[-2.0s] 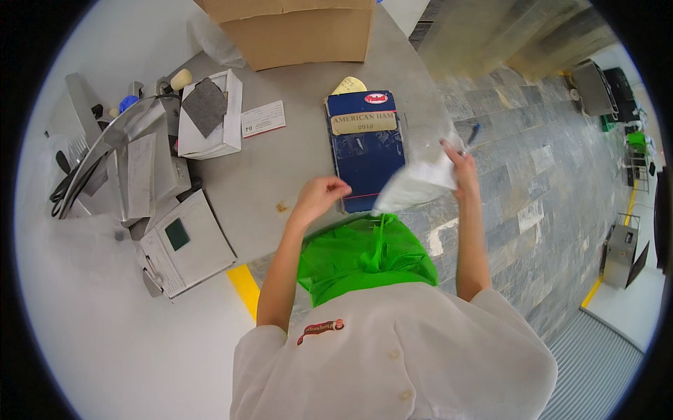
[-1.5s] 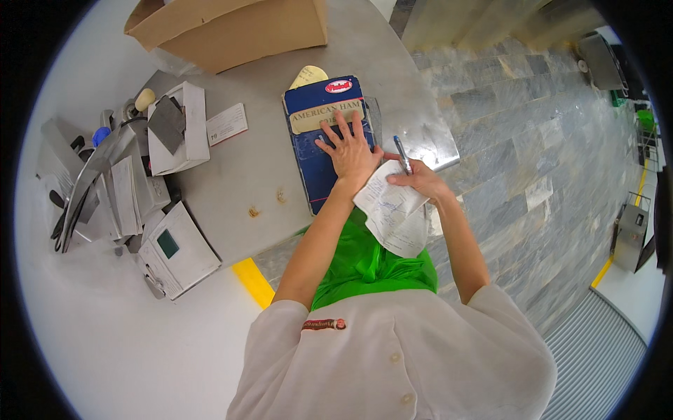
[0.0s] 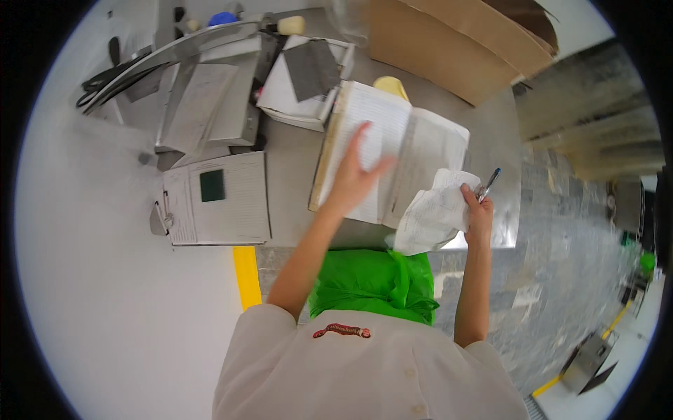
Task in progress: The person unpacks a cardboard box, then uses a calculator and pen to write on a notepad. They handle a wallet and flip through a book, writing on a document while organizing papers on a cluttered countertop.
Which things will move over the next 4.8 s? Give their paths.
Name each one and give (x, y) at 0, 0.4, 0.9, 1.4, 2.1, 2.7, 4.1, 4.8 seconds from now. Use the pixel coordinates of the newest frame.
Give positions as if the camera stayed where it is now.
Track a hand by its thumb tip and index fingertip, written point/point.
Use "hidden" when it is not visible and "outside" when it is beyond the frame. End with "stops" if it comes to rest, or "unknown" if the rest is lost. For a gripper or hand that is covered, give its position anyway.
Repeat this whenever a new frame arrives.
blue ballpoint pen: (488, 186) (451, 114) (465, 135) (472, 153) (531, 220) (496, 214) (443, 204) (431, 206)
creased handwritten sheet: (435, 212) (388, 158) (408, 137) (420, 147) (487, 195) (419, 221) (392, 223) (388, 226)
stack of handwritten forms: (200, 107) (200, 107) (200, 107) (199, 110) (381, 156) (385, 152) (389, 154) (380, 148)
left hand: (385, 158)/(370, 128) (364, 172)/(365, 164) (181, 155)/(177, 156) (179, 148)/(180, 145) (349, 187)/(337, 172) (413, 209)/(407, 203) (372, 134)/(378, 129) (388, 189)/(389, 158)
right hand: (463, 186)/(460, 185) (422, 116)/(420, 115) (439, 131)/(440, 129) (450, 148)/(446, 144) (514, 206)/(513, 204) (466, 214)/(469, 211) (431, 211)/(431, 204) (424, 214)/(424, 212)

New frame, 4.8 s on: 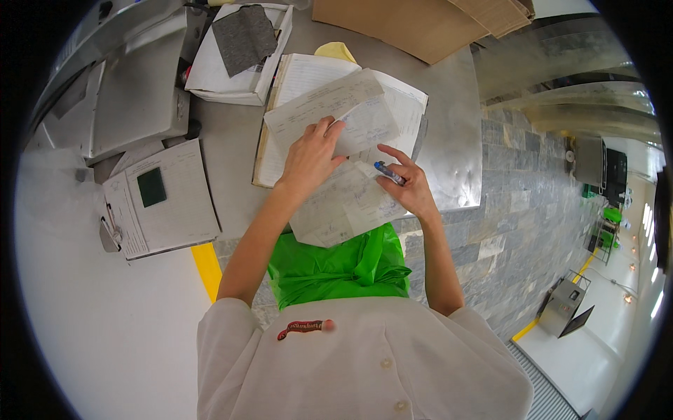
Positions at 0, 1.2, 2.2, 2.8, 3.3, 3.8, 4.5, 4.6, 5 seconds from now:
blue ballpoint pen: (390, 173) (402, 104) (384, 75) (384, 90) (388, 96) (402, 93) (538, 107) (560, 112) (371, 39)
creased handwritten sheet: (345, 199) (343, 147) (349, 116) (354, 111) (356, 113) (357, 110) (437, 91) (455, 65) (221, 78)
stack of handwritten forms: (328, 115) (326, 77) (311, 104) (308, 107) (310, 106) (309, 106) (303, 109) (314, 107) (308, 116)
left hand: (340, 159)/(339, 125) (309, 91)/(308, 87) (336, 131)/(328, 117) (339, 140)/(330, 111) (341, 144)/(331, 109) (335, 140)/(326, 105) (302, 110)/(316, 84) (308, 120)/(322, 98) (331, 142)/(329, 126)
right hand: (382, 182)/(383, 180) (384, 123)/(387, 117) (369, 87)/(366, 87) (369, 103)/(372, 107) (375, 105)/(388, 111) (388, 100)/(393, 110) (501, 101)/(503, 101) (521, 94)/(523, 93) (334, 37)/(340, 37)

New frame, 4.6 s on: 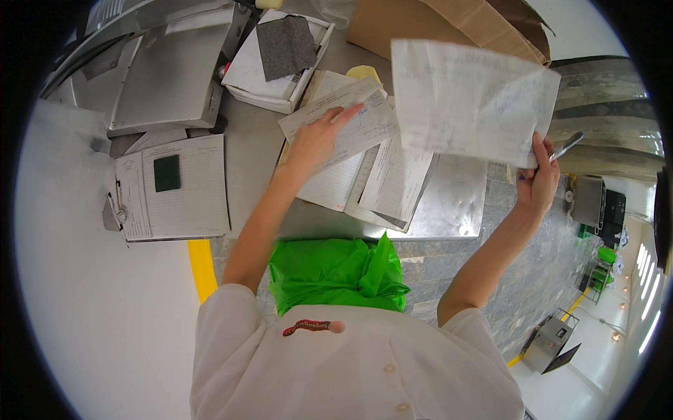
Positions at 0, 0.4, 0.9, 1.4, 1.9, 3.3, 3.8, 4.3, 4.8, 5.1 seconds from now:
blue ballpoint pen: (560, 150) (409, 72) (403, 106) (395, 102) (405, 123) (405, 136) (331, 138) (332, 139) hidden hidden
creased handwritten sheet: (472, 102) (269, 81) (333, 124) (329, 119) (327, 119) hidden hidden hidden hidden hidden
stack of handwritten forms: (339, 124) (332, 132) (332, 132) (332, 125) (331, 126) (317, 96) (305, 94) (187, 101) (362, 134) (377, 160)
black carbon paper sheet: hidden hidden hidden hidden hidden (335, 136) (319, 147) stops
blank cream sheet: hidden hidden hidden hidden hidden (340, 141) (315, 149) (310, 154) (316, 149) (316, 149)
left hand: (331, 136)/(347, 117) (349, 159)/(348, 144) (348, 167)/(352, 149) (354, 152)/(359, 141) (353, 155)/(348, 126) (319, 95)/(310, 98) (311, 78)/(297, 77) (166, 112)/(172, 110) (327, 147)/(334, 126) (341, 204)/(371, 188)
right hand: (527, 133)/(529, 132) (377, 64)/(381, 65) (384, 117)/(390, 114) (386, 116)/(392, 113) (392, 125)/(388, 122) (388, 146)/(387, 137) (345, 143)/(338, 125) (338, 146)/(335, 121) (424, 120)/(402, 103) (404, 168)/(391, 154)

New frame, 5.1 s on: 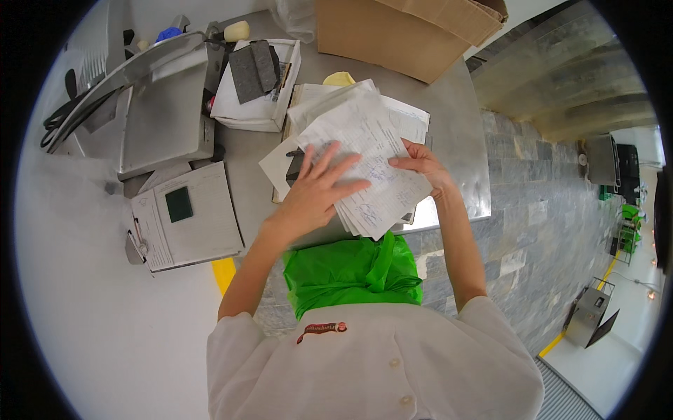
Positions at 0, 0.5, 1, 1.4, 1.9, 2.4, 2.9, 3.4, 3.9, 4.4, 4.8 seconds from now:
stack of handwritten forms: (363, 157) (357, 162) (367, 118) (366, 115) (367, 115) (386, 139) (378, 145) (370, 197) (344, 206) (324, 251) (272, 219)
left hand: (338, 205)/(362, 185) (323, 133)/(322, 129) (337, 124)/(331, 112) (338, 102)/(327, 97) (331, 111)/(332, 87) (352, 150)/(348, 151) (326, 133)/(342, 133) (366, 200)/(369, 194) (344, 207)/(342, 192) (339, 196)/(316, 208) (242, 141)/(235, 165)
right hand: (393, 160)/(379, 150) (410, 143)/(398, 136) (392, 134)/(396, 121) (411, 108)/(420, 81) (400, 113)/(390, 99) (398, 151)/(394, 152) (407, 149)/(415, 132) (386, 190)/(390, 176) (374, 205)/(371, 201) (331, 229)/(330, 221) (343, 175)/(336, 167)

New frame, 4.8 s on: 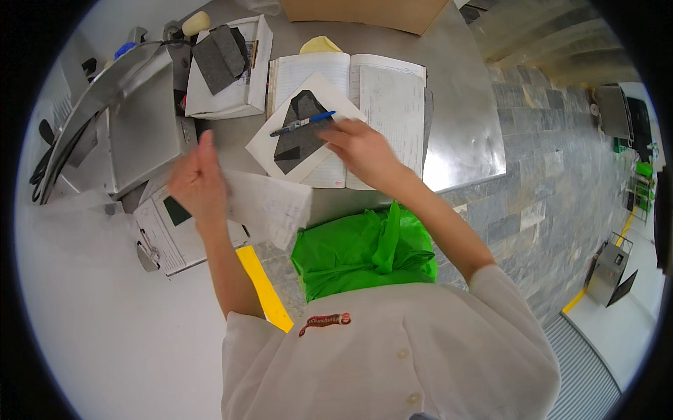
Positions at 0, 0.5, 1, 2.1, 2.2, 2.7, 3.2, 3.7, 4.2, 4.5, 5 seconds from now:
blue ballpoint pen: (303, 123) (392, 93) (424, 129) (417, 109) (421, 110) (340, 104) (417, 99) (517, 132) (520, 150) (518, 138) (512, 138)
stack of handwritten forms: (265, 208) (269, 151) (217, 67) (217, 75) stops
black carbon paper sheet: (302, 131) (302, 131) (302, 131) (308, 132) (310, 131) (344, 136) (351, 119) (464, 95) (472, 114) (472, 101) (466, 101)
blank cream sheet: (305, 130) (305, 130) (305, 130) (305, 130) (305, 130) (305, 130) (305, 130) (305, 130) (305, 130) (302, 122) (282, 137)
printed form set with carbon: (391, 124) (391, 124) (394, 122) (363, 119) (365, 119) (355, 111) (355, 111) (355, 111) (354, 111) (376, 95) (365, 98)
left hand: (213, 137)/(213, 163) (208, 117)/(226, 138) (188, 75)/(183, 84) (291, 127)/(281, 120) (291, 128)/(282, 120) (329, 133)/(331, 119) (294, 127)/(299, 120) (372, 119)/(355, 102) (365, 133)/(353, 122) (387, 129)/(384, 118) (378, 129)/(369, 124)
right hand: (336, 147)/(328, 139) (385, 106)/(390, 96) (411, 137)/(430, 129) (401, 121)/(408, 117) (403, 120)/(411, 116) (329, 125)/(342, 119) (400, 107)/(398, 106) (502, 123)/(500, 124) (508, 138)/(505, 138) (504, 127)/(502, 128) (497, 129)/(495, 127)

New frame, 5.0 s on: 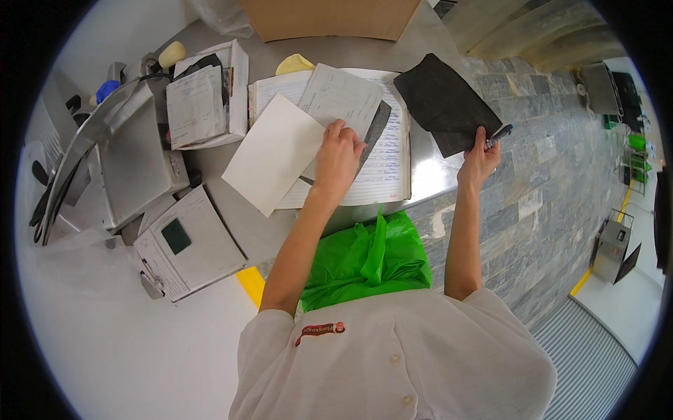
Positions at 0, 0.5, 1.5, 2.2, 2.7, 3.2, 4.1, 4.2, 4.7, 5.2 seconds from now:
blue ballpoint pen: (496, 136) (369, 159) (346, 144) (422, 142) (366, 68) (418, 95) (408, 118) (404, 119) (408, 111) (408, 112)
black carbon paper sheet: (447, 104) (390, 90) (359, 125) (396, 130) (398, 144) (394, 173) (369, 177) stops
printed form set with carbon: (339, 124) (335, 128) (321, 121) (360, 128) (362, 131) (368, 144) (337, 145) stops
left hand: (361, 143)/(352, 139) (299, 119)/(302, 121) (293, 118)/(297, 119) (341, 133)/(341, 121) (345, 140)/(341, 121) (351, 135)/(352, 119) (370, 141)/(371, 123) (370, 145)/(371, 127) (375, 150)/(373, 127) (375, 150)/(373, 129)
right hand: (481, 128)/(479, 126) (388, 155)/(380, 143) (341, 159)/(339, 126) (418, 143)/(417, 130) (370, 83)/(373, 73) (403, 108)/(407, 107) (405, 99)/(383, 103) (380, 98)/(378, 103) (374, 97)/(380, 108) (377, 99)/(383, 111)

